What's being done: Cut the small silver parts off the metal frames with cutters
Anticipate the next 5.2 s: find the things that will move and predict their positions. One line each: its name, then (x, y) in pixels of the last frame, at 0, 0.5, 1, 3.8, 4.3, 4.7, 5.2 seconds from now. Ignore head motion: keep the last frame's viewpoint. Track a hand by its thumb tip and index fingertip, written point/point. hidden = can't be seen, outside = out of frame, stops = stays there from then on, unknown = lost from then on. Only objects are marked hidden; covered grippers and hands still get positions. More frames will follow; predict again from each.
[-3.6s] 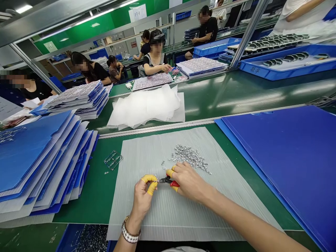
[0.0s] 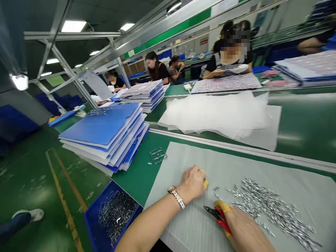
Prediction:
red-handled cutters: (218, 216) (221, 216) (223, 202) (219, 189) (227, 199) (230, 204) (229, 203)
small silver part: hidden hidden (216, 201) hidden (205, 192) (205, 189) (204, 184)
left hand: (207, 182)/(205, 180) (206, 181)/(210, 183) (217, 203)/(216, 203) (207, 198)/(204, 194) (206, 193)/(201, 188) (207, 190)/(201, 185) (205, 184)/(199, 179)
right hand: (227, 221)/(215, 209) (234, 224)/(221, 212) (224, 210)/(218, 197) (190, 181)/(188, 177) (223, 202)/(219, 197) (231, 210)/(232, 212) (230, 209)/(227, 206)

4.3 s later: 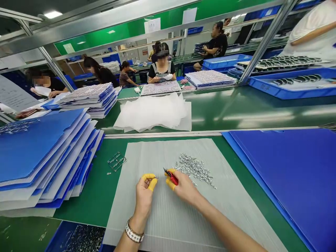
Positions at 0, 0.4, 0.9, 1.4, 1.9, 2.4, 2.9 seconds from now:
red-handled cutters: (171, 176) (173, 179) (172, 179) (176, 178) (176, 179) (174, 182) (174, 183)
small silver part: (156, 178) (157, 176) (155, 172) (163, 175) (163, 176) (164, 178) (165, 180)
left hand: (157, 179)/(154, 176) (157, 177)/(154, 174) (155, 172)/(151, 170) (163, 174)/(160, 172) (163, 175)/(160, 173) (163, 179)/(160, 176) (165, 182)/(162, 179)
right hand: (169, 180)/(166, 177) (174, 184)/(175, 185) (173, 183)/(172, 182) (179, 182)/(178, 182) (179, 182)/(179, 182) (180, 185)/(176, 181) (180, 185)/(175, 181)

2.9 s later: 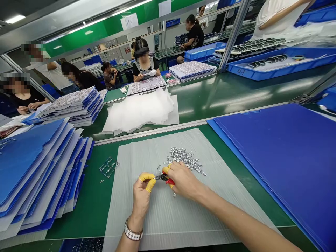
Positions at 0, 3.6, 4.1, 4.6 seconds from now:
red-handled cutters: (165, 178) (185, 164) hidden hidden
right hand: (172, 180)/(166, 177) (186, 168)/(180, 160) unknown

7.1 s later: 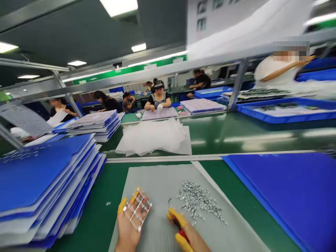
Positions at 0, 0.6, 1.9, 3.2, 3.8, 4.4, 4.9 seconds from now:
red-handled cutters: (178, 227) (151, 216) (153, 212) (157, 213) (156, 214) (152, 223) (151, 225)
silver metal frame with small parts: (138, 209) (143, 211) stops
left hand: (126, 198)/(135, 188) (133, 202)/(144, 195) (134, 202)/(144, 194) (130, 201)/(143, 193) stops
right hand: (176, 240)/(168, 214) (150, 220)/(155, 214) (151, 217)/(157, 209) (157, 216)/(163, 211) (158, 216)/(163, 213) (153, 226)/(159, 220) (153, 229)/(158, 220)

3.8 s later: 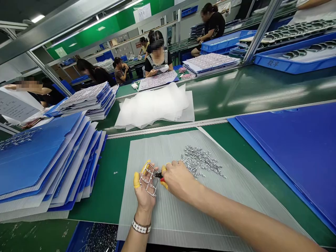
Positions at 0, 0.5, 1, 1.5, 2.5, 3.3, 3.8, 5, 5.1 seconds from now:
red-handled cutters: (161, 177) (158, 185) (157, 186) (156, 181) (154, 171) (157, 187) (153, 177) (152, 185) (152, 185)
silver metal frame with small parts: (149, 179) (147, 178) (148, 179) (149, 178) (164, 197) (164, 197) (158, 191) (146, 181) (146, 182)
left hand: (137, 171)/(149, 163) (133, 170)/(145, 162) (135, 170)/(146, 163) (135, 174)/(135, 161) (146, 169)/(153, 167) (148, 176)/(151, 166) (144, 174)/(152, 174) (130, 172)/(144, 164) (130, 172)/(144, 164)
right hand: (163, 179)/(168, 176) (159, 187)/(164, 182) (159, 188)/(163, 182) unknown

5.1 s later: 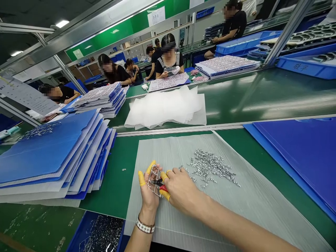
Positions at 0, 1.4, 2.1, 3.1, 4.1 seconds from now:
red-handled cutters: (161, 185) (162, 184) (162, 184) (160, 184) (164, 175)
right hand: (163, 189)/(166, 184) (163, 189)/(167, 182) (165, 189)/(169, 183) (164, 189)/(166, 182) (167, 179)/(170, 175)

